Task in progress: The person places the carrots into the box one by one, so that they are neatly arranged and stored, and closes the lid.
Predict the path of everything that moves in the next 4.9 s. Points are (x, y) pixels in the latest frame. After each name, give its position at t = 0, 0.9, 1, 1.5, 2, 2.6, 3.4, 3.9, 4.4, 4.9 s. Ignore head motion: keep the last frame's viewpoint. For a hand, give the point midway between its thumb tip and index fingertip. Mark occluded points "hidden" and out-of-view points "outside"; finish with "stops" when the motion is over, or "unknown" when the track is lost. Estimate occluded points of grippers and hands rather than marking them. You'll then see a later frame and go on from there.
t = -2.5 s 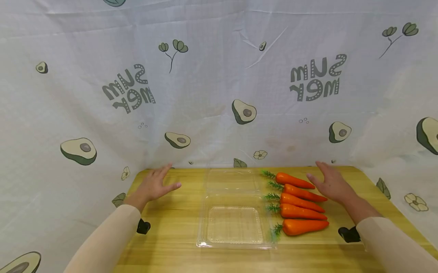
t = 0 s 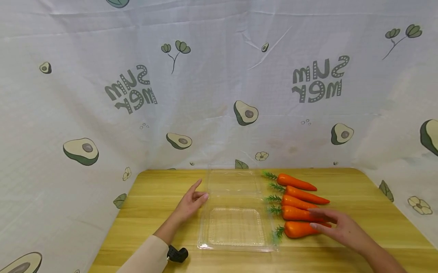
orange toy carrot: (303, 229) (302, 227) (302, 227) (301, 228) (302, 227) (309, 222) (310, 208) (301, 206) (293, 206) (285, 206)
right hand: (319, 219) (312, 230) (311, 230) (308, 232) (311, 230) (319, 225) (319, 211) (311, 211) (300, 210) (293, 210)

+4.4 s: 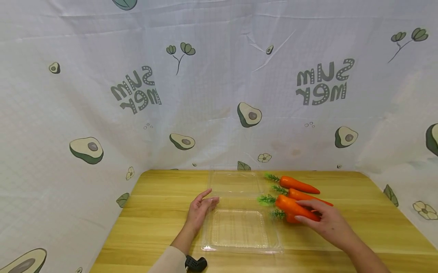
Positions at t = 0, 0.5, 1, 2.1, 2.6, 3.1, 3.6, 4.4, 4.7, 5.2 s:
orange toy carrot: (296, 209) (287, 208) (278, 207) (254, 224) (246, 230) (243, 234) (243, 239) stops
right hand: (303, 213) (296, 213) (287, 211) (262, 228) (254, 234) (250, 237) (250, 243) (251, 247) (250, 244) (257, 228)

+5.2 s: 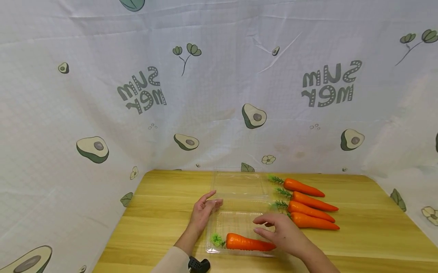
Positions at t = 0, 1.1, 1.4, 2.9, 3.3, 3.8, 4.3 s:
orange toy carrot: (311, 222) (311, 222) (311, 222) (308, 222) (307, 221) (311, 219) (316, 213)
right hand: (261, 230) (299, 213) (308, 212) (316, 223) (316, 224) (320, 220) (325, 216)

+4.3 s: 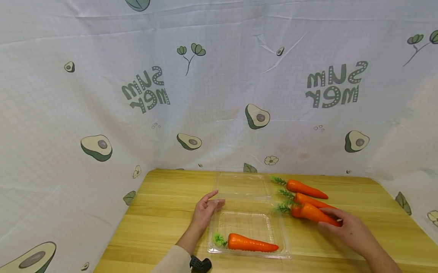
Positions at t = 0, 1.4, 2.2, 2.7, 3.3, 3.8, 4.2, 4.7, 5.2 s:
orange toy carrot: (319, 215) (302, 212) (293, 213) (285, 214) (274, 216) (266, 219) (258, 223) (252, 224) (249, 227)
right hand: (328, 218) (310, 216) (301, 218) (294, 220) (282, 220) (273, 223) (266, 226) (259, 228) (254, 231)

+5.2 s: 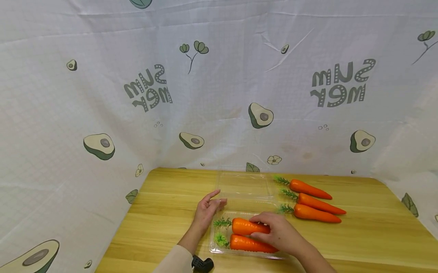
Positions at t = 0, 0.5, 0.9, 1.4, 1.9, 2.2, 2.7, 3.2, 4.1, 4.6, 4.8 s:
right hand: (257, 231) (257, 234) (257, 234) (262, 225) (275, 216) (283, 212) (294, 211) (308, 210) (320, 214) stops

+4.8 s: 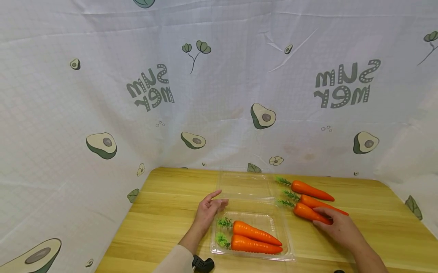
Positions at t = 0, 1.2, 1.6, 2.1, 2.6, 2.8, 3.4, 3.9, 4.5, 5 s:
orange toy carrot: (312, 214) (315, 205) (309, 203) (300, 202) (293, 202) (291, 201) (277, 204) (268, 206) (258, 210) (253, 215)
right hand: (322, 217) (326, 210) (321, 209) (311, 208) (304, 208) (301, 207) (287, 209) (277, 211) (268, 216) (261, 219)

